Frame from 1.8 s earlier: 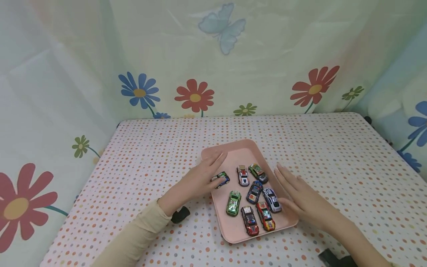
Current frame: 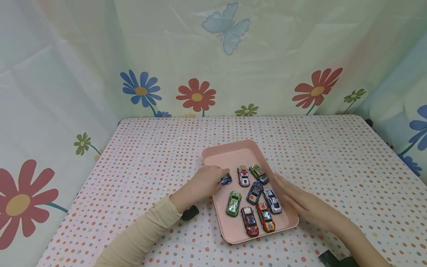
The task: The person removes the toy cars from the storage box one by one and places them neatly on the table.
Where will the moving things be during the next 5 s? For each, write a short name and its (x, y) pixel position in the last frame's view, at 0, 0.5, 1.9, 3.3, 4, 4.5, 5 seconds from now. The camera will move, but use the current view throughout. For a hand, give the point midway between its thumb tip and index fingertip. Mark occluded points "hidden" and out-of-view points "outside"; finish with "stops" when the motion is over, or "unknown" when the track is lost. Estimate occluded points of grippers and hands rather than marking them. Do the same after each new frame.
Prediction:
green, white and blue toy car: (224, 179) (208, 165) (193, 179) stops
bright green toy car: (234, 203) (234, 203) (234, 203) (236, 201) (206, 184) (187, 191) (186, 192)
left hand: (235, 177) (219, 164) (212, 171) (242, 200) (214, 186) (194, 191) (194, 193)

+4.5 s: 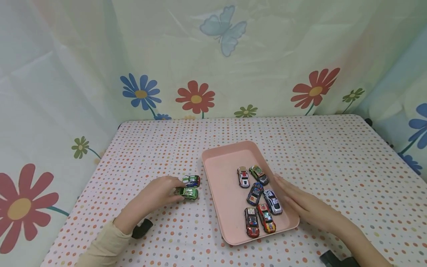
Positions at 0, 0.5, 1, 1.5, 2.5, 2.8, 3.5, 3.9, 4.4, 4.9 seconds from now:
red and black toy car: (252, 222) (252, 222) (252, 222) (252, 222) (255, 221) (253, 221) (240, 207) (219, 199) (188, 203) (183, 209)
left hand: (194, 193) (195, 195) (194, 196) (208, 186) (264, 228) (261, 226) (247, 207) (227, 198) (196, 203) (191, 208)

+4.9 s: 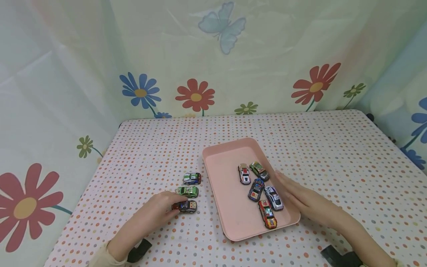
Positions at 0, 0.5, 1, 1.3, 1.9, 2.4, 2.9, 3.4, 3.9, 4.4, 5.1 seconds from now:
white and red toy car: (244, 174) (244, 174) (244, 174) (244, 174) (244, 174) (246, 177) (246, 173) (240, 171) (227, 164) (195, 163) (171, 176)
left hand: (193, 206) (193, 208) (193, 206) (211, 193) (252, 164) (257, 174) (253, 175) (247, 170) (236, 163) (200, 163) (176, 175)

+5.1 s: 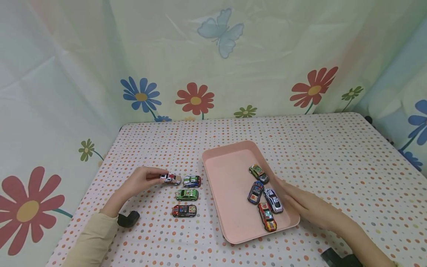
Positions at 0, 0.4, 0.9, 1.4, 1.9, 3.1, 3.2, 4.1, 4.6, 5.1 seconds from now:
olive green and black toy car: (259, 174) (259, 174) (259, 174) (259, 174) (260, 177) (259, 175) (259, 175) (234, 162) (188, 159) (155, 167)
left hand: (175, 177) (175, 179) (177, 166) (245, 154) (269, 177) (269, 172) (270, 174) (243, 163) (197, 159) (163, 167)

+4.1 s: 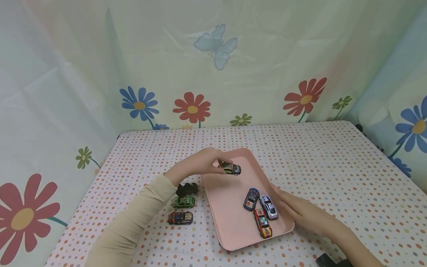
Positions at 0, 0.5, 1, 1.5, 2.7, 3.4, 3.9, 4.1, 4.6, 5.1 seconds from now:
olive green and black toy car: (230, 168) (185, 165) (152, 173) (144, 183) (145, 186) stops
left hand: (239, 169) (193, 166) (160, 173) (152, 182) (153, 182) (229, 180) (262, 201) (260, 205) (267, 201) (265, 198)

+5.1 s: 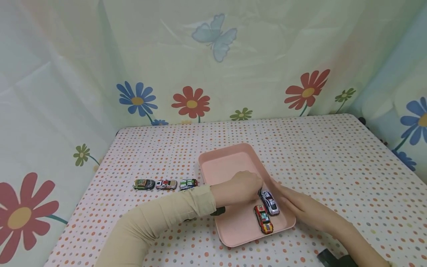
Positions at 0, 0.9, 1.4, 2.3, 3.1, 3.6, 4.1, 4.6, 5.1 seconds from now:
dark blue toy car: (259, 193) (242, 179) (194, 180) (159, 197) stops
left hand: (266, 194) (250, 180) (203, 180) (167, 197) (173, 189) (250, 185) (276, 213) (269, 218) (268, 215)

